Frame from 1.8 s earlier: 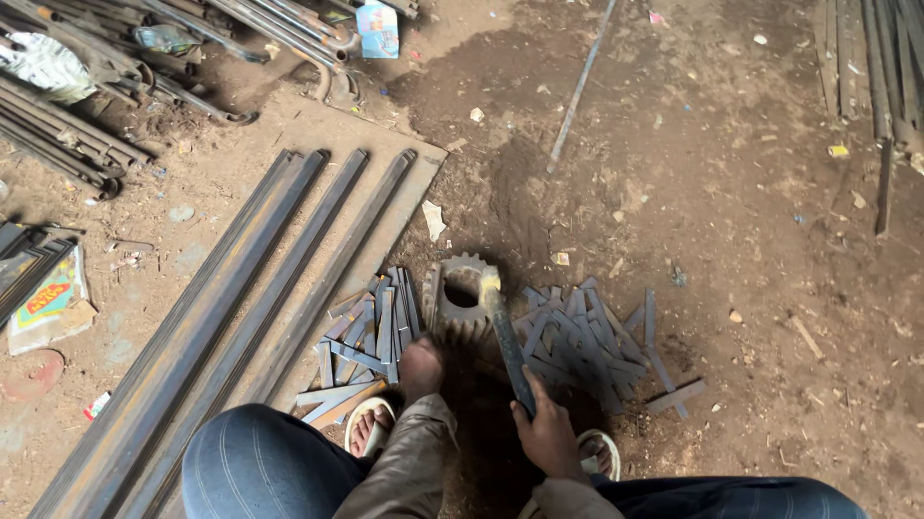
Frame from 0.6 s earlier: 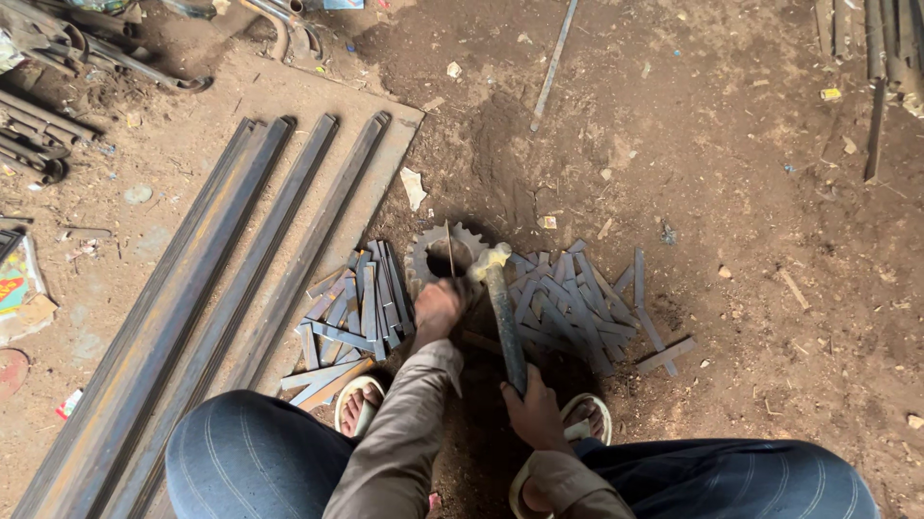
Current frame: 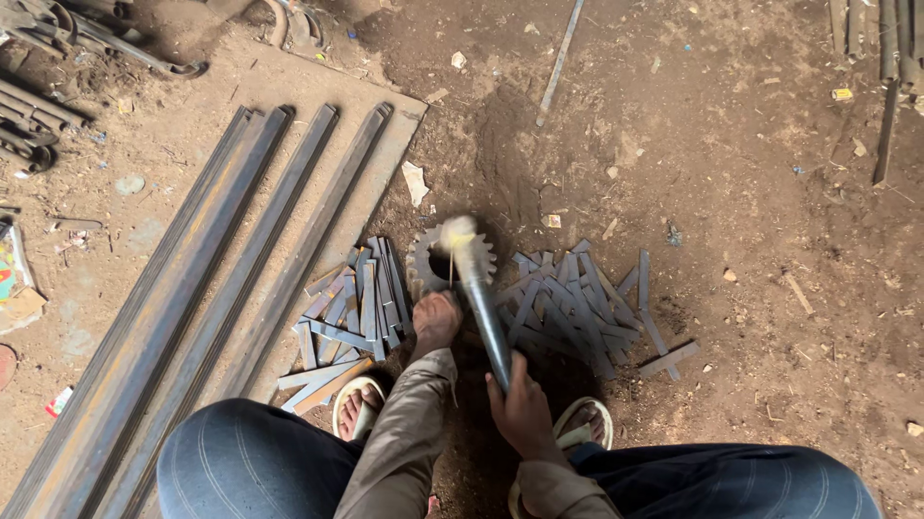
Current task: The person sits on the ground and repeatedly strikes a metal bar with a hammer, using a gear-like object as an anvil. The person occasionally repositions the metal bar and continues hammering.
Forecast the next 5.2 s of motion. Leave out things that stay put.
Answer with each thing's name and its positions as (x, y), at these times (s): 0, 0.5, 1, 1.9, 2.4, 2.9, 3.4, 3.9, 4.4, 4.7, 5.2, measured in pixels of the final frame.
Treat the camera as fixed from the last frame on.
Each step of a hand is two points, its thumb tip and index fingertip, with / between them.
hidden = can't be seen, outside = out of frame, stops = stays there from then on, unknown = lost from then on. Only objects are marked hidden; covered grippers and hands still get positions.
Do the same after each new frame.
hammer with dark handle: (481, 304) (503, 313) (500, 315) (502, 319) (506, 319) (495, 317) (500, 299) (504, 311) (504, 310) (501, 312) (503, 296)
short flat steel strip: (452, 270) (439, 254) (430, 236) (446, 260) (442, 261) (444, 260) (452, 262) (455, 256) (455, 250) (450, 256) (459, 259)
left hand: (448, 295)/(443, 306) (436, 270)/(452, 288) (425, 256)/(432, 254) (447, 280)/(452, 285) (451, 251)/(457, 263) (441, 291)/(429, 318) (446, 294)/(441, 317) (452, 268)/(464, 279) (453, 253)/(457, 269) (442, 285)/(443, 305) (457, 298)/(454, 310)
right hand: (491, 378)/(508, 355) (503, 382)/(520, 373) (497, 384)/(519, 364) (498, 388)/(514, 380) (502, 391)/(517, 382) (497, 386)/(506, 375) (501, 370)/(521, 351) (503, 379)/(519, 371) (502, 378)/(515, 384) (501, 378)/(513, 388) (496, 373)/(504, 374)

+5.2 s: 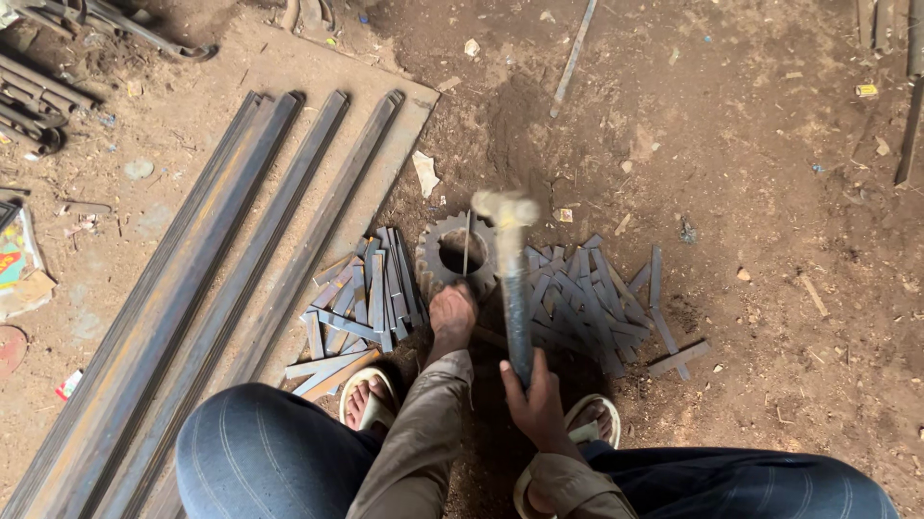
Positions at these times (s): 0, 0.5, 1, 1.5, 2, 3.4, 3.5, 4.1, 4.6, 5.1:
hammer with dark handle: (514, 288) (520, 296) (506, 303) (505, 304) (502, 297) (506, 302) (502, 304) (499, 302) (504, 299) (498, 291)
short flat steel strip: (466, 248) (477, 260) (475, 266) (453, 246) (563, 262) stops
short flat steel strip: hidden hidden hidden hidden hidden (434, 230) (442, 243) (449, 245) (450, 257) (456, 259)
left hand: (465, 288)/(460, 300) (473, 285)/(449, 301) (463, 292)/(463, 298) (434, 250)/(427, 253) (426, 290)/(423, 296) (433, 272)/(445, 285) (440, 273)/(453, 287) (441, 247)/(454, 254) (447, 285)/(439, 298) (459, 284)/(443, 305)

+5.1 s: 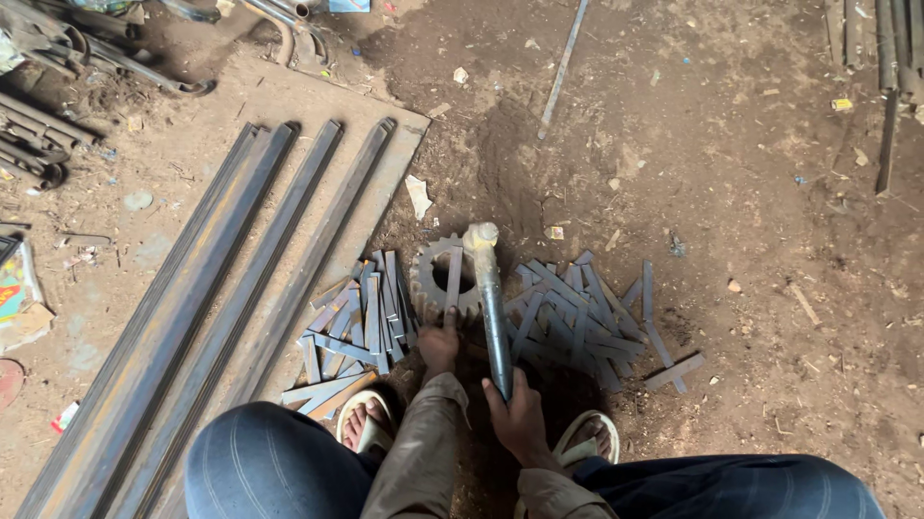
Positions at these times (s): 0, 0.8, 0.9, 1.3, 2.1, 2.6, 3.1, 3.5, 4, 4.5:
hammer with dark handle: (492, 310) (495, 318) (502, 316) (497, 308) (505, 314) (503, 318) (513, 305) (481, 310) (516, 302) (495, 318)
short flat steel strip: (453, 280) (450, 269) (453, 235) (435, 293) (461, 259) (460, 269) (460, 264) (457, 278) (469, 267) (465, 273)
left hand: (456, 304)/(442, 325) (449, 282)/(453, 291) (454, 263)/(458, 264) (431, 269)/(454, 275) (450, 274)/(465, 287) (460, 259)/(469, 263) (453, 302)/(450, 309) (454, 302)/(451, 312) (459, 321)/(451, 296) (465, 323)/(454, 295)
right hand: (488, 385)/(495, 381) (493, 380)/(506, 387) (493, 376)/(506, 389) (492, 374)/(505, 382) (498, 383)/(512, 393) (498, 387)/(513, 395) (502, 384)/(509, 384) (490, 373)/(504, 378) (507, 378)/(514, 374) (501, 387)/(511, 392)

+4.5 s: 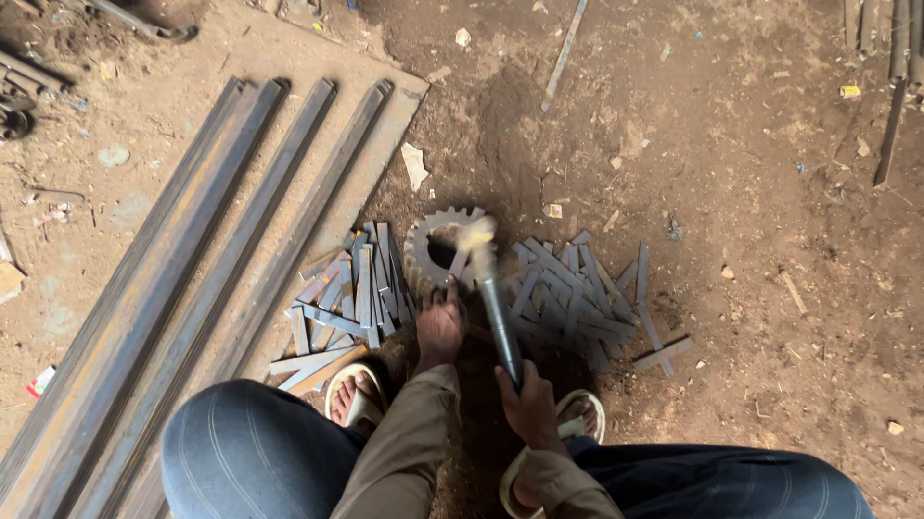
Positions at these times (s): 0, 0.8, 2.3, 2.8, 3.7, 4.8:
short flat steel strip: (462, 255) (454, 242) (451, 245) (451, 247) (449, 239) (452, 252)
left hand: (460, 306)/(450, 278) (444, 280)/(441, 284) (450, 259)/(449, 289) (445, 265)/(446, 286) (452, 281)/(443, 288) (451, 283)/(453, 291)
right hand: (499, 373)/(508, 377) (504, 379)/(520, 385) (501, 378)/(512, 385) (498, 380)/(512, 380) (499, 371)/(510, 365) (502, 363)/(516, 355)

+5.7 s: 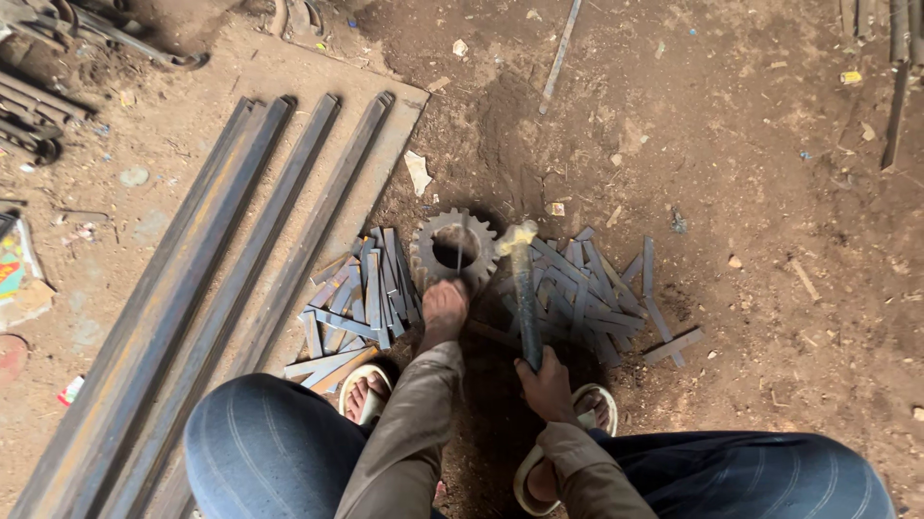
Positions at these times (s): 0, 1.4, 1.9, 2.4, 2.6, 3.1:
hammer with dark handle: (525, 296) (505, 299) (479, 302) (475, 308) (461, 307) (430, 311)
short flat steel strip: (461, 249) (503, 193) hidden hidden hidden hidden
left hand: (458, 277)/(452, 287) (487, 246)/(486, 252) (388, 341)/(372, 346) (372, 338)/(373, 346) (372, 338)/(369, 347) (339, 343)/(354, 349)
right hand: (517, 359)/(526, 362) (505, 356)/(518, 353) (497, 373)/(499, 322) (504, 356)/(506, 320) (479, 351)/(487, 316) (424, 333)/(446, 287)

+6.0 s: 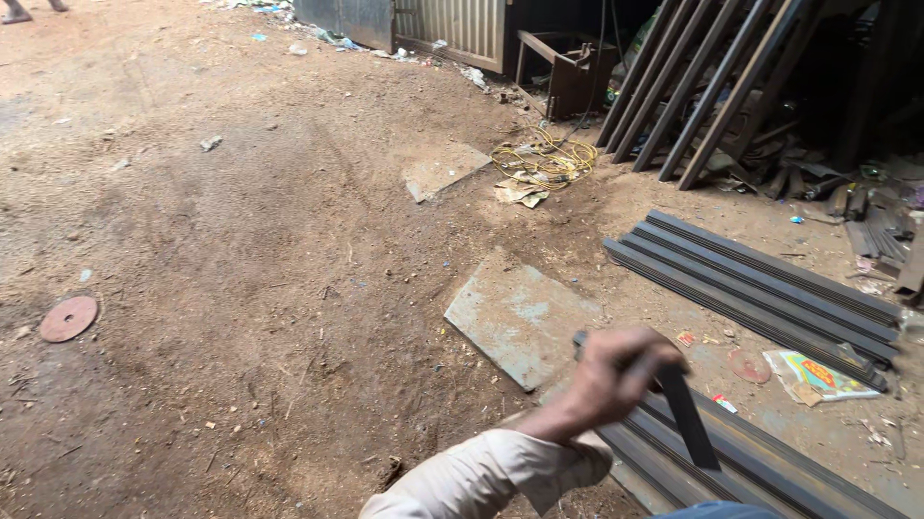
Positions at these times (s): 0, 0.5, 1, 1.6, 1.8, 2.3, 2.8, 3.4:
short flat steel strip: (689, 418) (696, 443) outside outside outside outside outside outside
left hand: (669, 356)/(675, 365) (711, 440)/(700, 437) outside outside outside outside outside outside

